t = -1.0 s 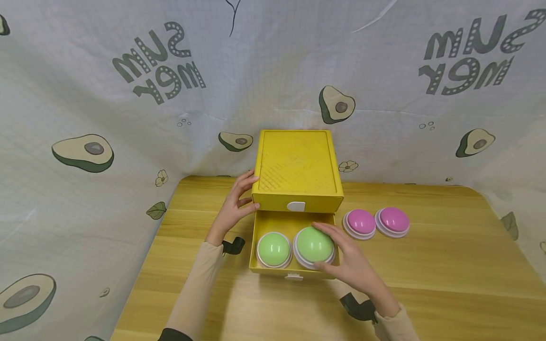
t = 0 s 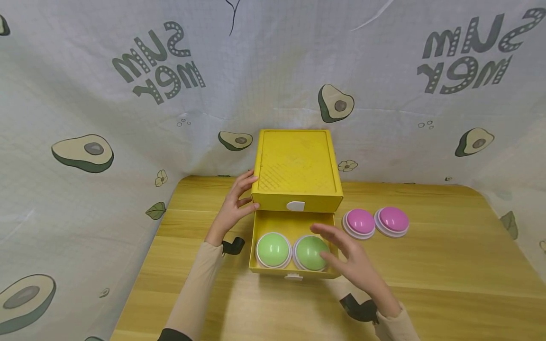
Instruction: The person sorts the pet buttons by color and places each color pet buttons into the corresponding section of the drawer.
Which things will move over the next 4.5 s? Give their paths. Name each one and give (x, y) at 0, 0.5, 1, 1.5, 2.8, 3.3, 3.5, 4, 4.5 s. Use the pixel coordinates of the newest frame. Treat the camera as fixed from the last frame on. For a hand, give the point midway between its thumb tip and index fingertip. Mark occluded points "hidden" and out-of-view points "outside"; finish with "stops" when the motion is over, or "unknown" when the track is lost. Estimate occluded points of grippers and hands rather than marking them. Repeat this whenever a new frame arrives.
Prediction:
yellow drawer with white handle: (294, 246) (294, 246) (294, 246) (294, 246) (289, 234) (289, 228) (289, 225) (289, 220) (290, 216)
right hand: (328, 241) (333, 257) (317, 291) (310, 304) (298, 275) (299, 262) (299, 254) (297, 237) (296, 225)

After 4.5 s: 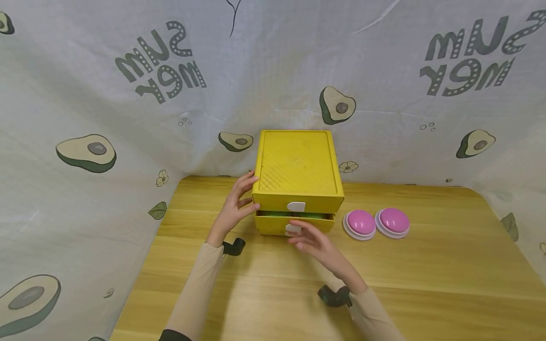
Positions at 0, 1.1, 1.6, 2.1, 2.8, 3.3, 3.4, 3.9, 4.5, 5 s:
yellow drawer with white handle: hidden (292, 231) (292, 231) (292, 231) (293, 230) (292, 232) (292, 233) (293, 237) (293, 246) (293, 250)
right hand: (303, 234) (302, 229) (309, 237) (308, 244) (304, 239) (304, 241) (305, 243) (306, 255) (306, 274) (307, 286)

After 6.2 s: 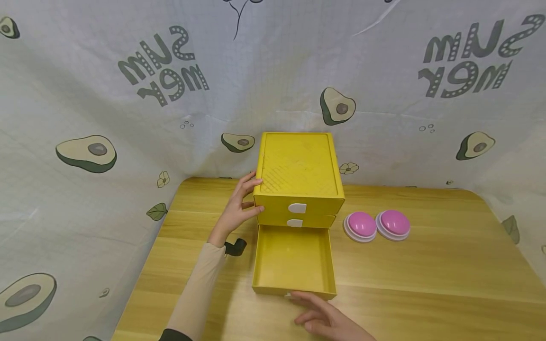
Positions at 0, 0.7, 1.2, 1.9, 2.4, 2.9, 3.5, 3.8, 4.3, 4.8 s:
right hand: (309, 311) (308, 310) (320, 299) (360, 258) (372, 243) (376, 231) (379, 225) (379, 226) (378, 225) (375, 223)

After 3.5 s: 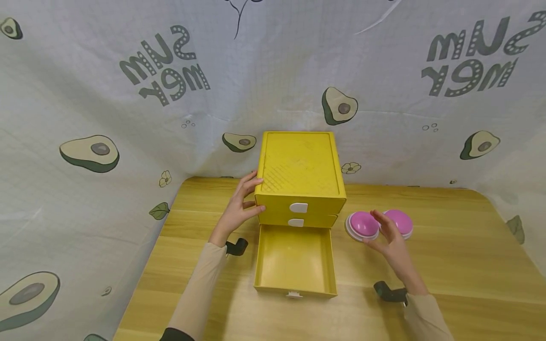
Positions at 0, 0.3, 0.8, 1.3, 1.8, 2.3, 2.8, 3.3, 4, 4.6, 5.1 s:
pink pet button: (363, 226) (363, 226) (363, 226) (362, 226) (361, 226) (362, 227) (365, 226) (365, 232) (347, 245) (315, 251) (291, 254)
right hand: (381, 226) (381, 226) (380, 225) (377, 223) (375, 224) (377, 224) (381, 224) (382, 230) (364, 245) (330, 248) (304, 252)

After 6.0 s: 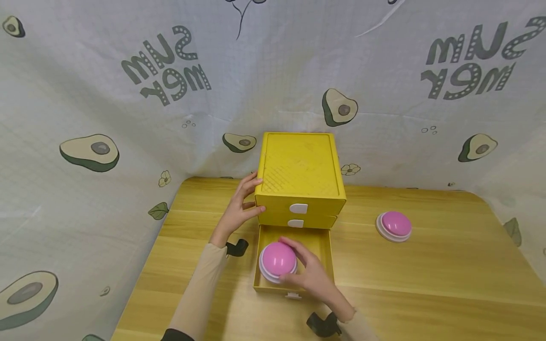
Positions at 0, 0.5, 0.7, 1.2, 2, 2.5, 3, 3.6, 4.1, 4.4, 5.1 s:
right hand: (288, 260) (287, 262) (285, 263) (284, 264) (324, 247) (353, 241) (370, 234) (383, 230) (392, 230) (399, 230) (409, 225)

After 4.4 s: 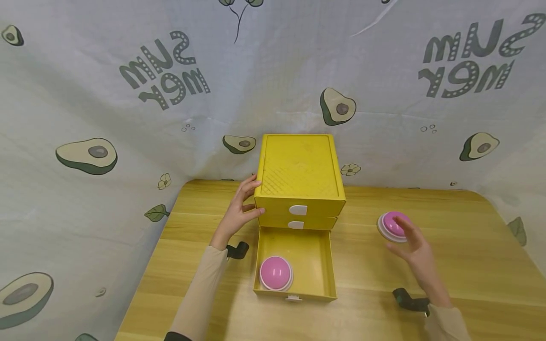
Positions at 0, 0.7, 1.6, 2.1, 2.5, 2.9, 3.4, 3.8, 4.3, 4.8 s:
pink pet button: (396, 226) (396, 226) (396, 226) (396, 226) (396, 227) (397, 228) (392, 225) (387, 225) (374, 236) (348, 248)
right hand: (403, 232) (413, 226) (416, 225) (413, 224) (413, 224) (413, 225) (411, 222) (406, 224) (391, 236) (365, 248)

